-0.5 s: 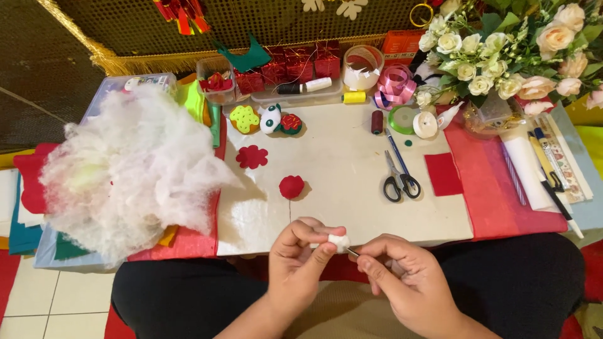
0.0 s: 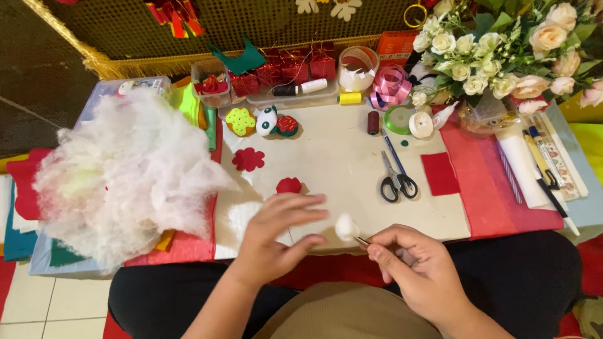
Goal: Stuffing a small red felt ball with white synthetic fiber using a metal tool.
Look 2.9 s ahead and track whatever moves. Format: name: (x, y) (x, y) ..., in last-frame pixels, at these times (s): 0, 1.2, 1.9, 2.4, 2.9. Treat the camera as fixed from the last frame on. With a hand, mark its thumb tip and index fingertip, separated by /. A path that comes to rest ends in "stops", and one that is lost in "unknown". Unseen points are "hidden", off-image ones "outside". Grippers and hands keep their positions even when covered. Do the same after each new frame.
small wad of white fiber: (346, 227) (337, 249) (336, 239) (338, 247) (338, 246)
metal tweezers: (375, 249) (369, 255) (379, 259) (379, 262) (375, 258)
left hand: (327, 242)/(326, 215) (330, 242)/(342, 240) (331, 249)/(341, 246) (335, 258)/(340, 253) (337, 250)/(326, 240)
right hand: (372, 249)/(369, 258) (366, 259)/(362, 238) (368, 256)/(362, 257) (368, 259)/(363, 262) (375, 265)/(361, 250)

